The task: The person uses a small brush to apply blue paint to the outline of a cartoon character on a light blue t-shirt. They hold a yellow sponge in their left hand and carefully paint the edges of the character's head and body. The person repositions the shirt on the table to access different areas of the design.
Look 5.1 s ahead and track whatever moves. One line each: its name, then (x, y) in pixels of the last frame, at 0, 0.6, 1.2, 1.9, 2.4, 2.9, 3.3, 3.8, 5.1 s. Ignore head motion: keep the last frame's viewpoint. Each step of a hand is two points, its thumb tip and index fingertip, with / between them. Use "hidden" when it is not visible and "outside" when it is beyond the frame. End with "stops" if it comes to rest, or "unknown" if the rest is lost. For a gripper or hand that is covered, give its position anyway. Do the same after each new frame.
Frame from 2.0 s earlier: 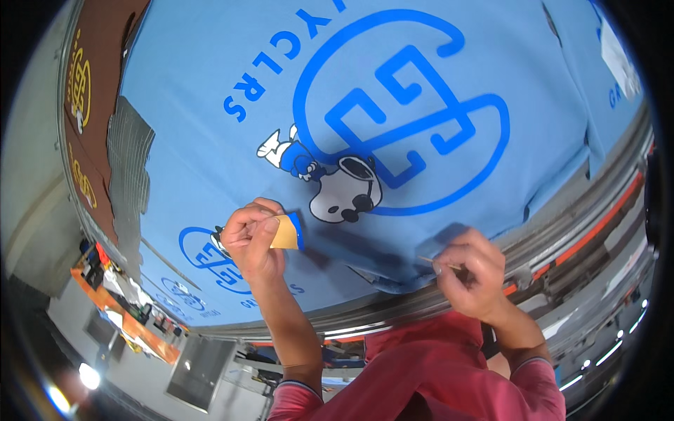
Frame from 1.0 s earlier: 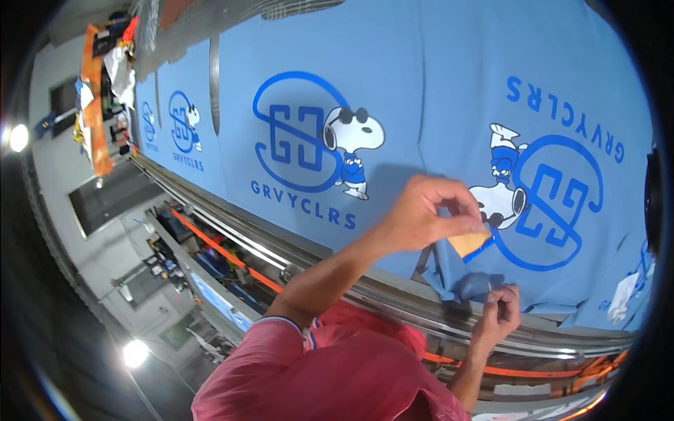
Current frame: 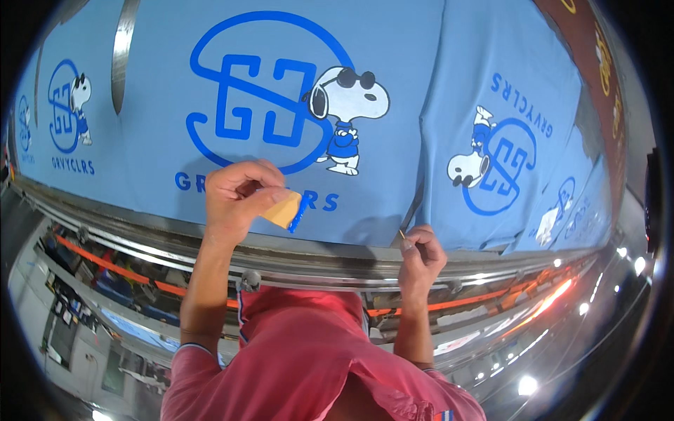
yellow card with blue paint on its edge: (285, 209) (261, 196) (250, 197) (295, 158) (298, 153) (299, 153) (274, 160) (261, 166) (267, 166)
thin wooden toothpick: (404, 236) (507, 86) (441, 85) (323, 102) (316, 110) (316, 111) (315, 89) (326, 105) (335, 112)
left hand: (280, 193)/(276, 187) (239, 191)/(235, 187) (231, 187)/(230, 179) (281, 147)/(272, 145) (283, 144)/(274, 142) (283, 144)/(275, 142) (253, 153)/(248, 150) (240, 163)/(235, 156) (241, 172)/(234, 165)
right hand: (404, 242)/(406, 241) (511, 89)/(510, 90) outside (343, 81)/(327, 88) (337, 88)/(321, 95) (336, 91)/(320, 98) (340, 68)/(317, 77) (345, 80)/(326, 93) (353, 86)/(334, 100)

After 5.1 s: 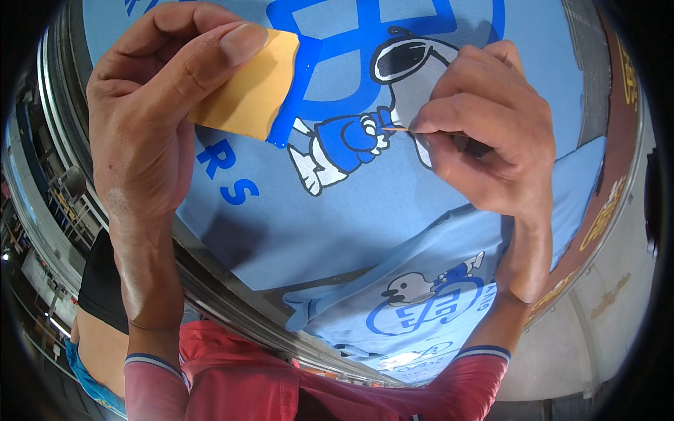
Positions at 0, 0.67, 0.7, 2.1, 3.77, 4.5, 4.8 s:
thin wooden toothpick: (401, 129) (400, 126) (401, 127) (400, 120) (403, 114) (405, 118) (406, 120)

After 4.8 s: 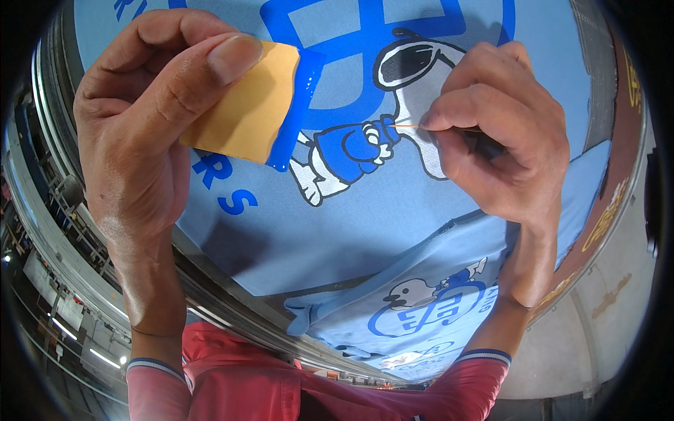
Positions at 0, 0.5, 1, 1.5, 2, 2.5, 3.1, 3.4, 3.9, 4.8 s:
yellow card with blue paint on its edge: (247, 103) (248, 104) (293, 128) (332, 138) (332, 138) (308, 122) (312, 126) stops
left hand: (204, 68)/(210, 44) (206, 68)/(208, 45) (272, 80)/(259, 64) (322, 109)/(309, 87) (321, 107)/(308, 85) (290, 85)/(279, 61) (297, 89)/(284, 65) stops

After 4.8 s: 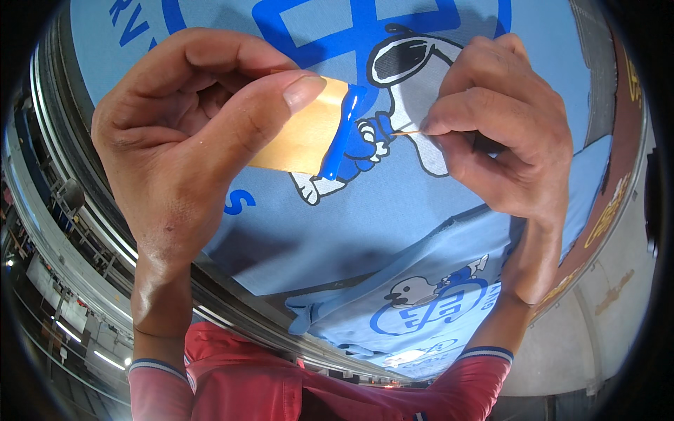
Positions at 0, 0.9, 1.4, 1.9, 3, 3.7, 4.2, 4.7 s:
yellow card with blue paint on its edge: (305, 126) (307, 126) (304, 127) (303, 128) hidden (301, 125) (301, 125) (286, 119)

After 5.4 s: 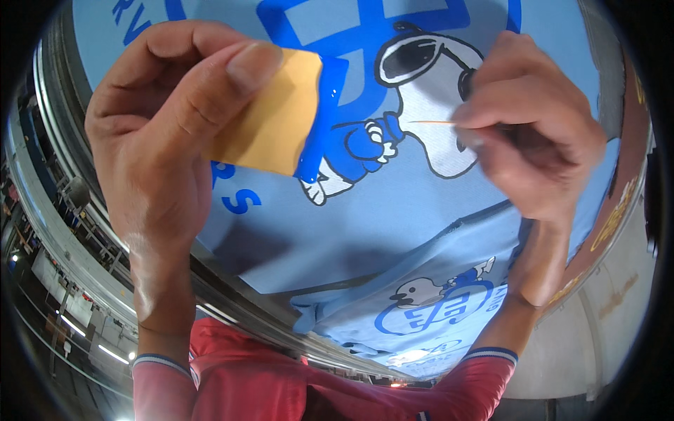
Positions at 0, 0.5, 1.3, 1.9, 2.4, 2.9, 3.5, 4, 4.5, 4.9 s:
yellow card with blue paint on its edge: (271, 112) (275, 127) hidden hidden hidden hidden hidden hidden hidden hidden
left hand: (238, 62)/(240, 46) (260, 91)/(258, 75) unknown
right hand: (479, 136)/(470, 126) (593, 149)/(587, 135) (320, 161)/(363, 138) unknown

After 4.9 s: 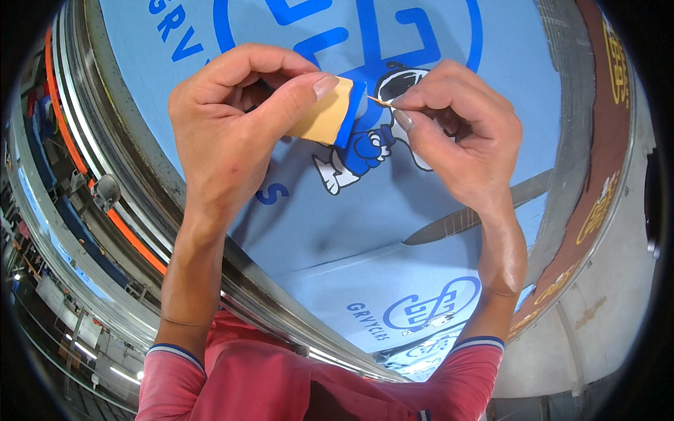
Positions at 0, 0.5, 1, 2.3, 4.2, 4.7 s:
yellow card with blue paint on its edge: (325, 111) (325, 110) (322, 109) (201, 61) (209, 64) (209, 64)
thin wooden toothpick: (382, 102) (381, 101) (396, 105) (401, 139) (399, 130) (400, 131)
left hand: (320, 85)/(309, 71) (320, 86)/(306, 69) (310, 77)/(301, 65) (167, 44)/(183, 26) (168, 51)/(179, 33) (176, 50)/(184, 33)
right hand: (412, 115)/(407, 104) (411, 116)/(409, 103) (424, 120)/(422, 110) (442, 144)/(428, 135) (439, 136)/(423, 126) (441, 137)/(424, 127)

